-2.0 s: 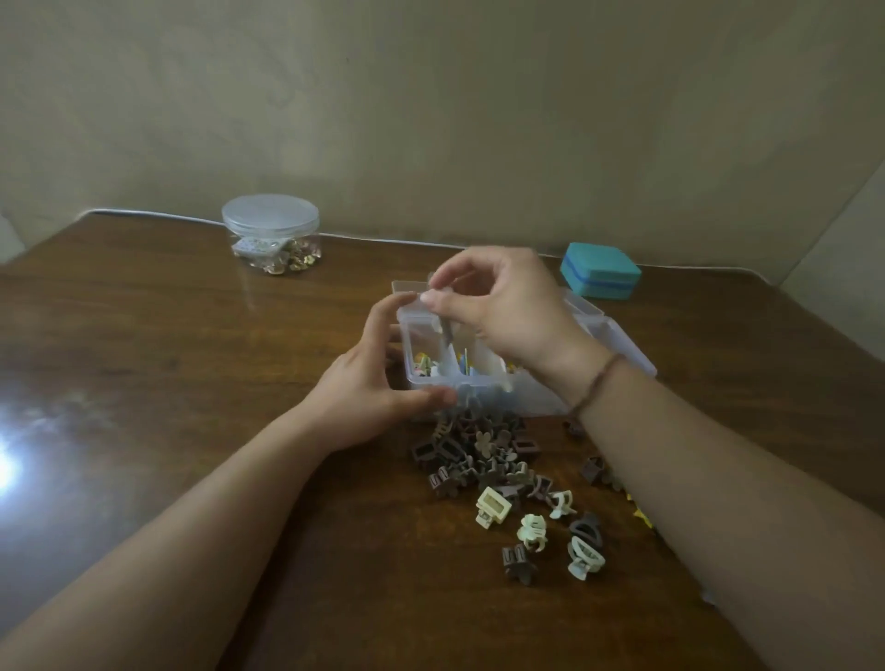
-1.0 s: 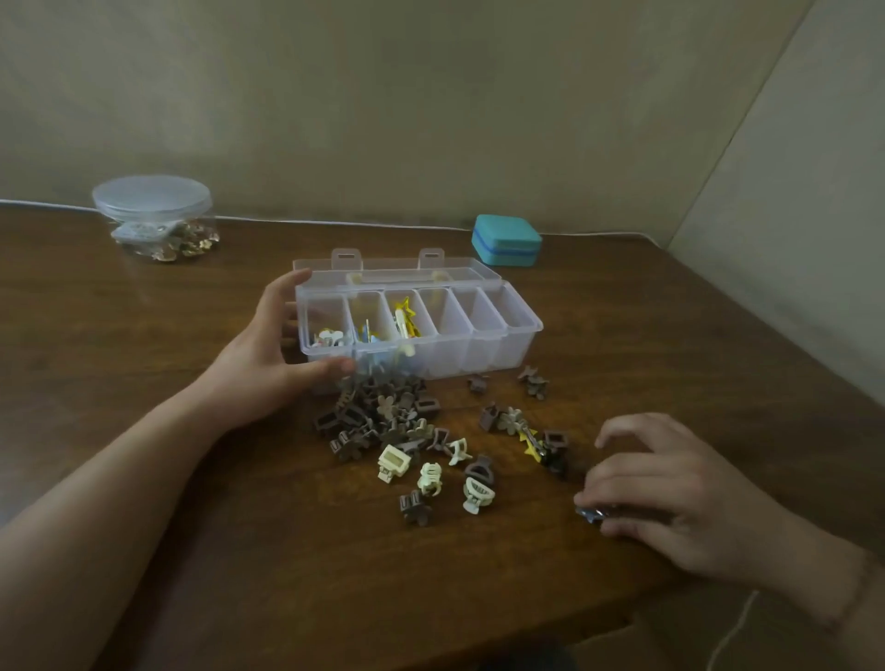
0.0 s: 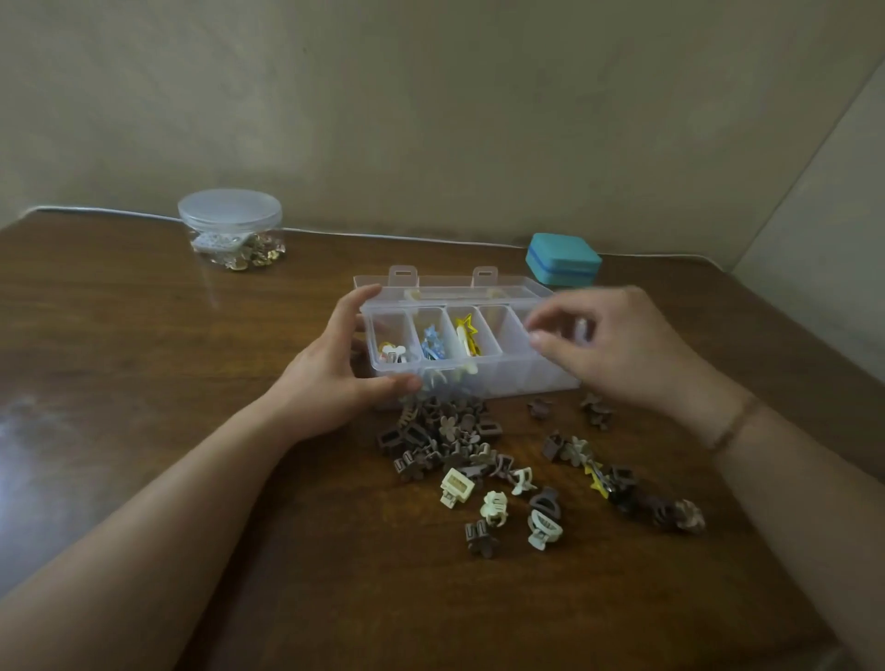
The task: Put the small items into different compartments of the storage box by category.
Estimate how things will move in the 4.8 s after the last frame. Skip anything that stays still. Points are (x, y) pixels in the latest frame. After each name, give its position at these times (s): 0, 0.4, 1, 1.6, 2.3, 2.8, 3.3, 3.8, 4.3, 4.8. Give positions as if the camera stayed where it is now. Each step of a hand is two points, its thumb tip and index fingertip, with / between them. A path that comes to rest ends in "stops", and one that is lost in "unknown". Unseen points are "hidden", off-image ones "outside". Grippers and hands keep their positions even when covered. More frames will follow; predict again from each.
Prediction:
yellow star hair clip: (596, 480) (593, 475) (455, 303) (389, 340) stops
brown square claw clip: (553, 447) (553, 447) (553, 447) (553, 447) (536, 365) (511, 315) (533, 317) hidden hidden hidden
pale flower claw clip: (577, 451) (577, 451) (577, 451) (577, 451) (536, 392) (515, 344) hidden hidden hidden hidden
left hand: (427, 382)/(385, 281) (423, 384)/(387, 281) (421, 382)/(385, 281) (425, 384)/(370, 267) (412, 390)/(390, 294) stops
right hand: (527, 336)/(518, 333) (564, 474)/(543, 391) (447, 284)/(437, 267) (536, 302)/(530, 292) (525, 381)/(516, 365) (513, 322)/(504, 310) (537, 326)/(527, 313) (503, 430)/(491, 402) (513, 366)/(506, 364) (489, 415)/(477, 402)

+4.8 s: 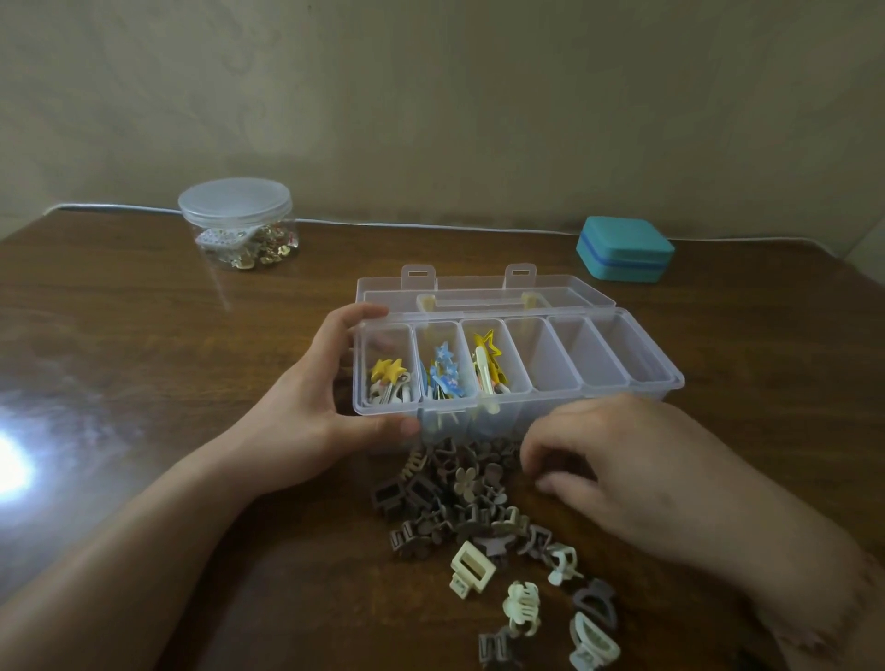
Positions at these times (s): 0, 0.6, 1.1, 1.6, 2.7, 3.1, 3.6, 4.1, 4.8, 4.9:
brown rectangular claw clip: (525, 481) (529, 478) (555, 366) hidden hidden hidden hidden hidden hidden hidden
small dark claw clip: hidden hidden hidden (493, 497) (493, 477) (529, 399) hidden hidden hidden hidden
small brown claw clip: (588, 457) (588, 457) (588, 457) (588, 457) (588, 457) (588, 457) (588, 457) (571, 367) hidden hidden
small dark brown claw clip: hidden hidden hidden hidden hidden (467, 455) (467, 455) (467, 455) (471, 463) (485, 473)
right hand: (519, 473)/(503, 452) (531, 480)/(501, 430) (556, 396)/(536, 347) (508, 459)/(482, 426) (496, 481)/(477, 457) (539, 401)/(525, 381) (558, 425)/(554, 413) (566, 404)/(557, 377) (487, 484)/(453, 453) (491, 481)/(468, 462)

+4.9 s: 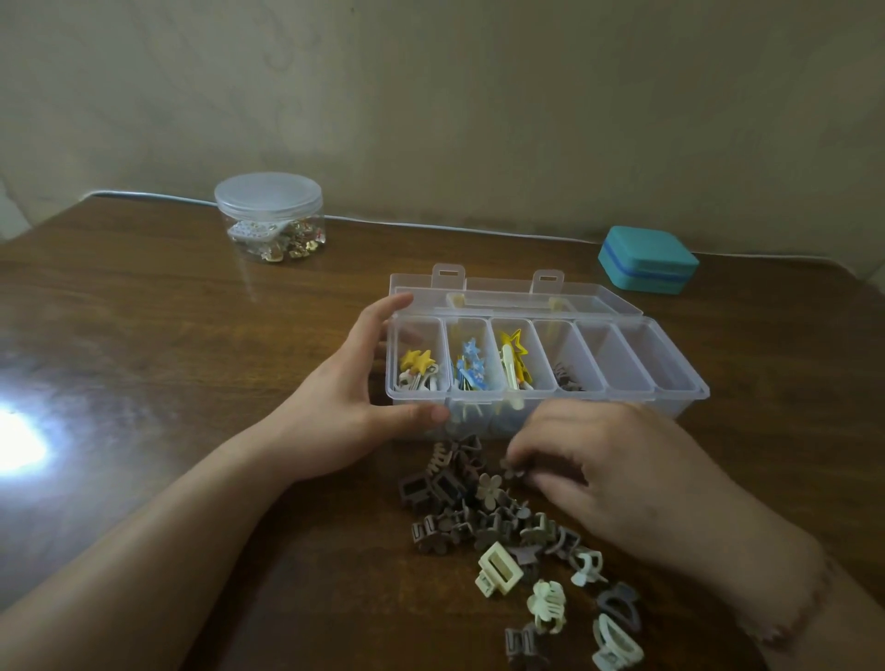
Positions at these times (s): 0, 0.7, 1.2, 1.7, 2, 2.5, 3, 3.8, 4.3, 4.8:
olive beige claw clip: (538, 528) (538, 528) (544, 501) (567, 375) (567, 375) hidden hidden hidden hidden hidden
small gray-brown claw clip: hidden (518, 512) (518, 512) (518, 512) (524, 525) (573, 342) hidden hidden hidden hidden
small mauve claw clip: (564, 544) (564, 544) (564, 544) (564, 544) (564, 544) (564, 544) (564, 544) (564, 544) (568, 533) (557, 349)
right hand: (517, 481)/(495, 460) (533, 484)/(526, 458) (534, 504)/(534, 487) (595, 364)/(582, 350) (512, 542)/(481, 489) (570, 348)/(564, 325) (518, 523)/(476, 466) (578, 352)/(575, 357) (548, 546)/(535, 505) (573, 363)/(562, 355)

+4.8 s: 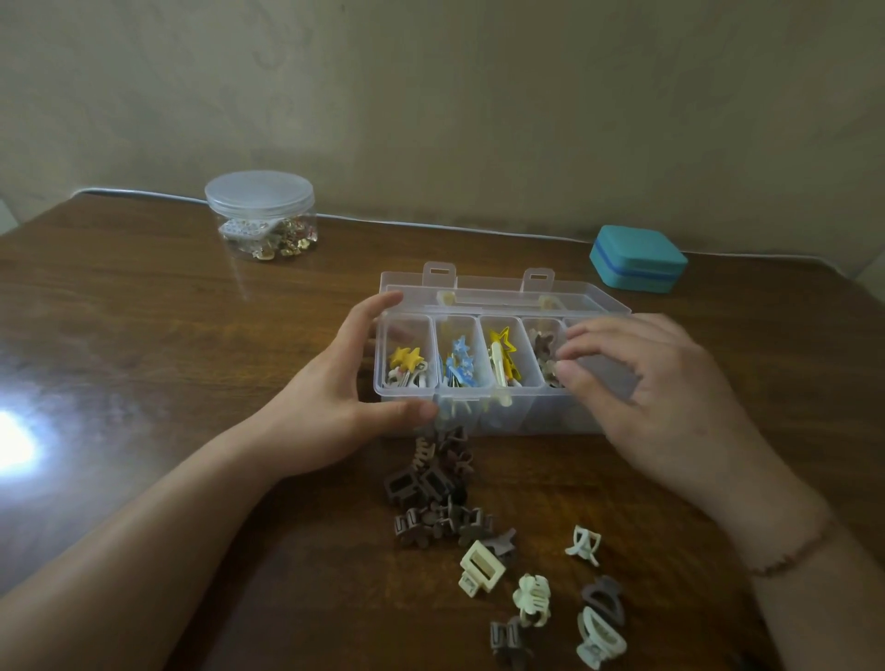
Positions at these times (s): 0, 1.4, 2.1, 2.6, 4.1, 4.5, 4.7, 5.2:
clear compartment storage box: (527, 361) (511, 355) (509, 355) (499, 352) stops
gray-mauve claw clip: (501, 544) (501, 544) (501, 544) (543, 492) hidden hidden hidden hidden
cream rectangular claw clip: (481, 567) (481, 567) (481, 567) (481, 567) (481, 567) (469, 588) (533, 438) (565, 373)
left hand: (434, 411)/(408, 281) (416, 406)/(396, 280) (424, 375)/(391, 265) (410, 368)/(379, 264) stops
right hand: (560, 360)/(550, 352) (500, 657)/(474, 554) (594, 358)/(585, 348) (507, 513)/(493, 490) (550, 433)/(532, 396) (480, 573)/(426, 574) (541, 466)/(509, 406) (579, 366)/(582, 362)

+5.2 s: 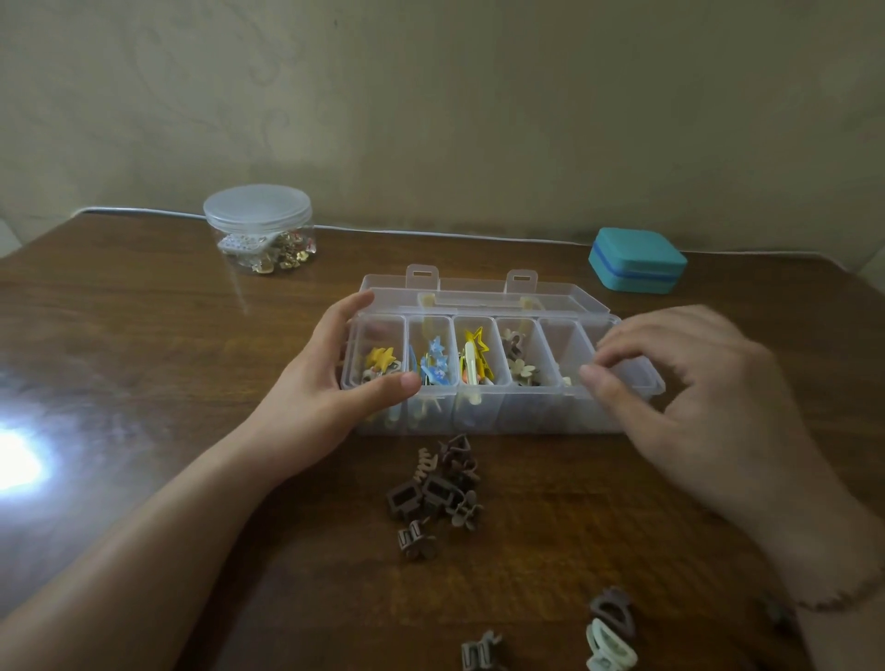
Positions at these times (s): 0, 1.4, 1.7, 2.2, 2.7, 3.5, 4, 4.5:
brown flower claw clip: (465, 510) (487, 506) (574, 350) hidden hidden hidden hidden hidden
brown open-frame claw clip: (456, 451) (456, 451) (456, 451) (484, 459) (511, 466) (563, 364) (563, 364) hidden
black claw clip: hidden hidden (466, 478) (466, 478) (466, 478) (466, 478) (532, 414) (595, 353)
right hand: (579, 374)/(582, 370) (473, 522)/(467, 490) (575, 349)/(572, 338) (459, 529)/(419, 466) (489, 478)/(450, 435) (602, 348)/(588, 319) (461, 510)/(422, 464) (594, 360)/(578, 329)

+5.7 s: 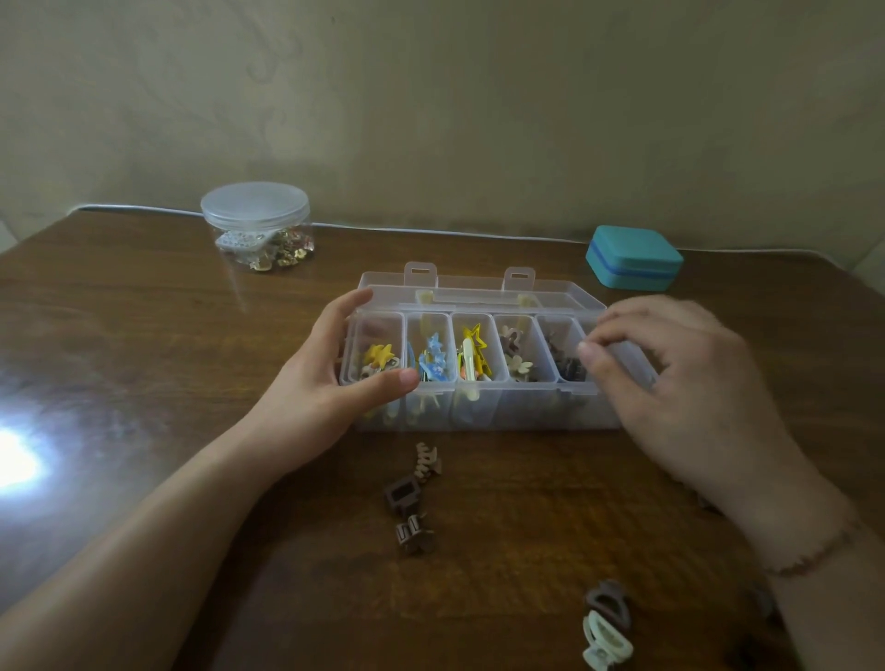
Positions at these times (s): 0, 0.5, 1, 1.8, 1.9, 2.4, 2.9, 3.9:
clear compartment storage box: (498, 357) (497, 357) (498, 360) (498, 359) (497, 358) (497, 360) (496, 359) (422, 368)
brown slotted claw clip: (412, 533) (532, 431) (638, 342) hidden hidden hidden hidden hidden
dark rectangular claw clip: (402, 494) (402, 494) (402, 494) (484, 476) (495, 474) (571, 360) hidden hidden
left hand: (409, 376)/(378, 275) (410, 378)/(378, 274) (411, 381)/(379, 276) (413, 379)/(380, 274) (413, 379)/(380, 274) (412, 379)/(379, 275) (413, 381)/(380, 273) (302, 383)/(321, 298)
right hand: (586, 345)/(581, 347) (433, 583)/(388, 561) (633, 348)/(629, 328) (445, 526)/(425, 508) (479, 486)/(459, 462) (589, 349)/(582, 337) (479, 486)/(439, 469) (591, 660)/(527, 605)

